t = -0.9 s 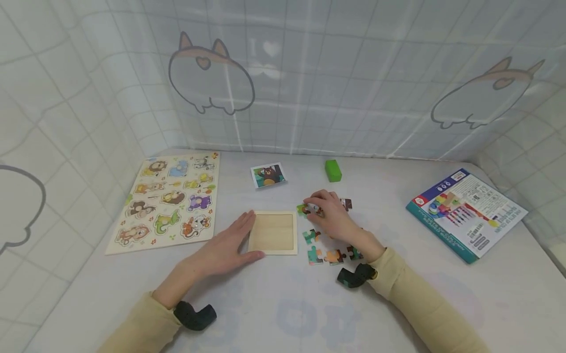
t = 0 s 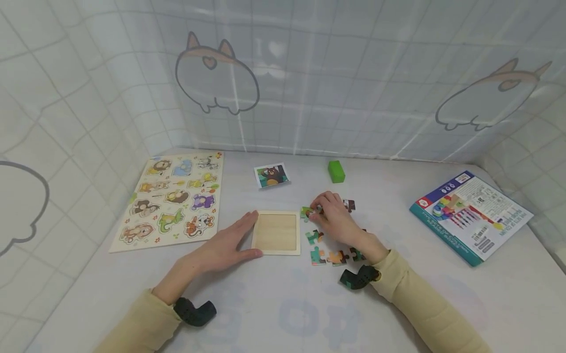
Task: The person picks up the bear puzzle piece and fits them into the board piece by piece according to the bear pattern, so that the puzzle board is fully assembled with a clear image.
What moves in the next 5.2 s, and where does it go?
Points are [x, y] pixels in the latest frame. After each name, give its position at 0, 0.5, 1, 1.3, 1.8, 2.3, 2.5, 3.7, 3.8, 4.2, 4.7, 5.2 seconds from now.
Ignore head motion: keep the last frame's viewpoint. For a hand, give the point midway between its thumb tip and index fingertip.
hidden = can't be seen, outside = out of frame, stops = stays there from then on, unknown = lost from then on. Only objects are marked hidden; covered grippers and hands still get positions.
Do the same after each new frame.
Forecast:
green corner jigsaw piece: [307, 212] [291, 217] [271, 221] [267, 221] stops
right hand: [303, 214] [287, 217] [268, 219] [263, 221] [261, 219] [261, 218] [261, 219] [282, 212] [293, 210] [323, 209] stops

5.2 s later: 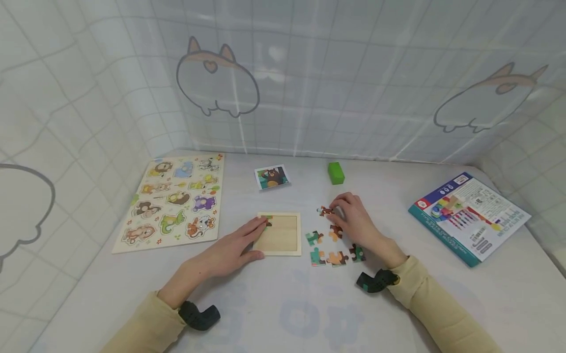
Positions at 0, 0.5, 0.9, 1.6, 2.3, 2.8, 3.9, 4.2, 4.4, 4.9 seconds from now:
bear face jigsaw piece: [325, 211] [325, 211] [323, 211] [310, 217] [281, 216] [276, 220] [277, 220] stops
right hand: [322, 214] [322, 214] [321, 214] [307, 219] [277, 218] [275, 221] stops

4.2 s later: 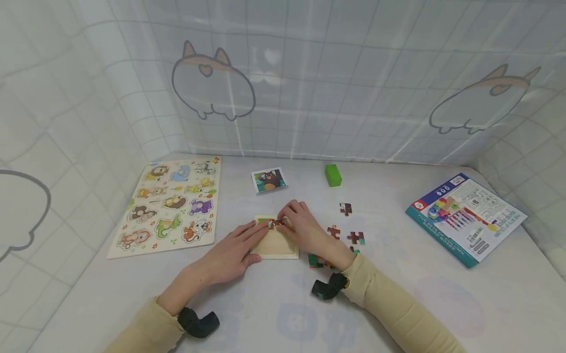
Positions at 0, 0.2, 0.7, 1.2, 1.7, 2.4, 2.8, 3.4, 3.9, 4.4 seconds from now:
right hand: [270, 226] [270, 226] [270, 226] [271, 225] [291, 224] [331, 213] [343, 207] stops

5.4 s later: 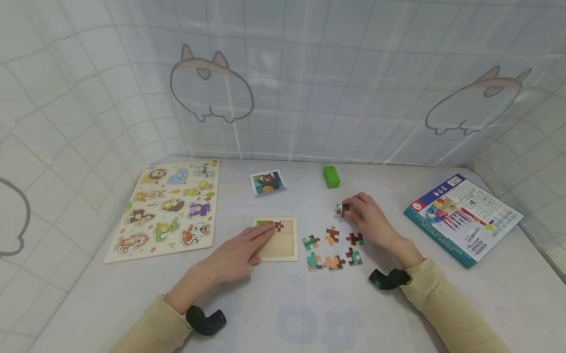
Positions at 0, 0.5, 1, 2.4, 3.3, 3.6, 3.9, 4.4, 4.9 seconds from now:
dark brown and white corner jigsaw piece: [341, 210] [332, 212] [306, 217] [288, 225] stops
right hand: [337, 210] [328, 213] [300, 219] [280, 226] [280, 228] [280, 228] [280, 228] [280, 228] [296, 227]

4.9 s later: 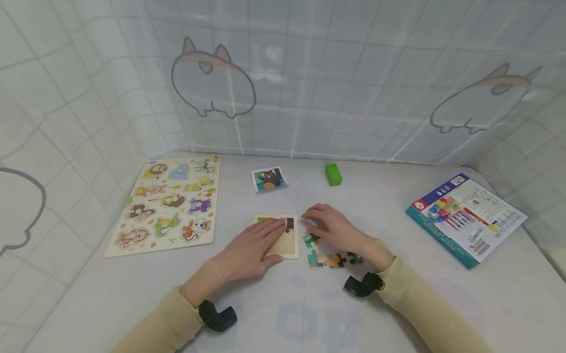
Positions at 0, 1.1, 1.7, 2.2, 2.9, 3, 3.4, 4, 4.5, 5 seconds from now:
teal and green edge jigsaw piece: [310, 239] [310, 239] [311, 238] [309, 235] [276, 232] [272, 232] [265, 233] stops
right hand: [297, 225] [306, 241] [307, 240] [306, 237] [271, 234] [267, 233] [261, 237] [260, 237] [261, 236] [271, 225]

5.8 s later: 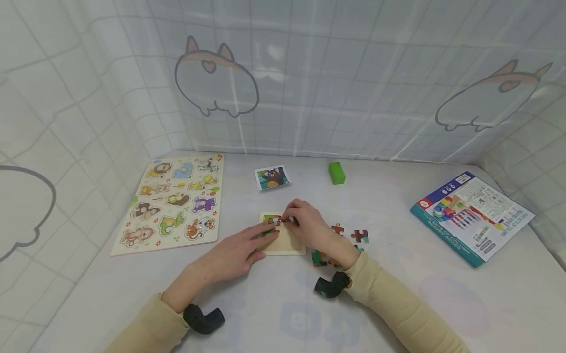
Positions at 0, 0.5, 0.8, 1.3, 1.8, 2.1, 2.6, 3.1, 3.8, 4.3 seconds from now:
orange and brown center jigsaw piece: [337, 229] [337, 229] [337, 229] [337, 229] [337, 229] [337, 231] [336, 231] [337, 232] [329, 227] [299, 227]
right hand: [276, 223] [276, 223] [279, 224] [323, 222] [334, 234] [333, 237] [334, 236] [335, 235] [328, 231] [298, 229]

